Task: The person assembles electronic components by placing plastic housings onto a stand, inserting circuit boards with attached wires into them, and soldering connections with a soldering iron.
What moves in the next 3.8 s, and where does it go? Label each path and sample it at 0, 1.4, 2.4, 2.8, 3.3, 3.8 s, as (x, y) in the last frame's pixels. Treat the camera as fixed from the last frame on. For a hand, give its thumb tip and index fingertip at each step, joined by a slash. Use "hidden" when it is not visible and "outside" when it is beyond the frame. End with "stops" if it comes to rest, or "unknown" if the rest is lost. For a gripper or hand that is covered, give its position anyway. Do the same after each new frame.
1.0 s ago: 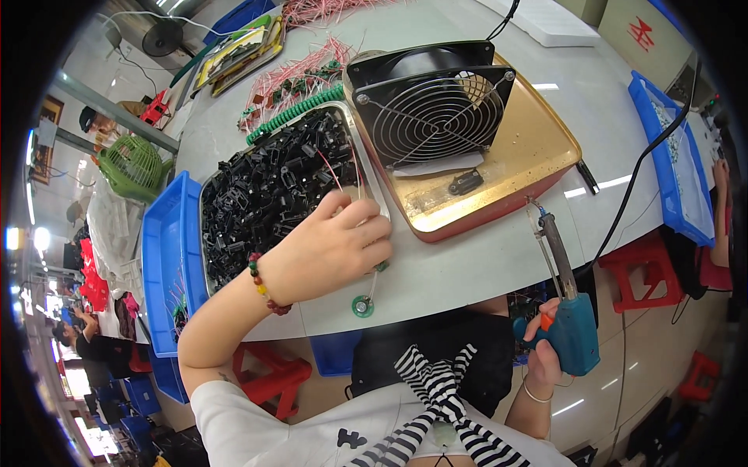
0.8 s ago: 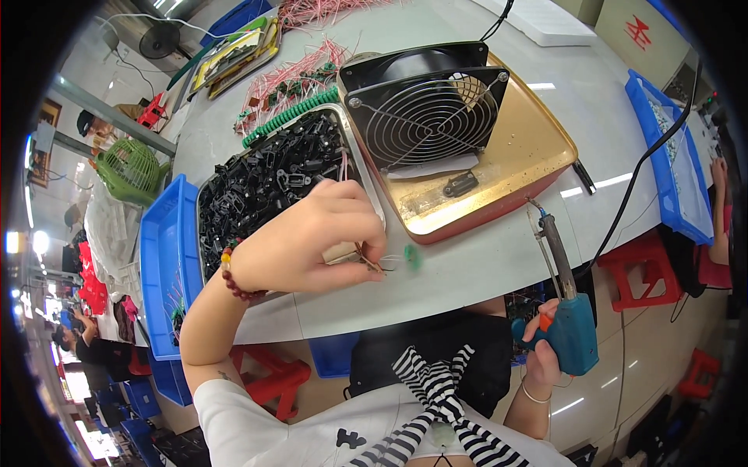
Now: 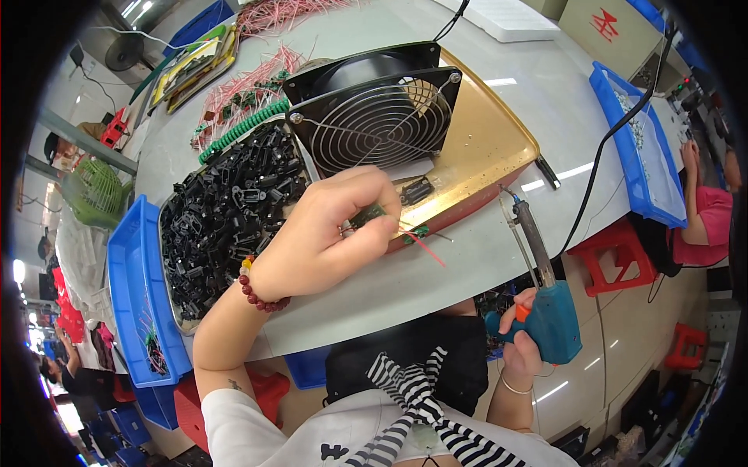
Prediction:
teal soldering gun: (552, 307) (536, 302) (490, 303) (500, 320) hidden hidden
bunch of green circuit boards with wires: (374, 218) (352, 214) hidden hidden hidden hidden
left hand: (391, 226)/(386, 224) (375, 219)/(381, 210) (348, 170)/(354, 159) (355, 167)/(355, 159) (328, 137)/(324, 135) unknown
right hand: (517, 335)/(527, 295) (497, 333)/(509, 286) (465, 321)/(487, 287) (474, 332)/(502, 295) (486, 333)/(515, 301) (484, 330)/(512, 296)

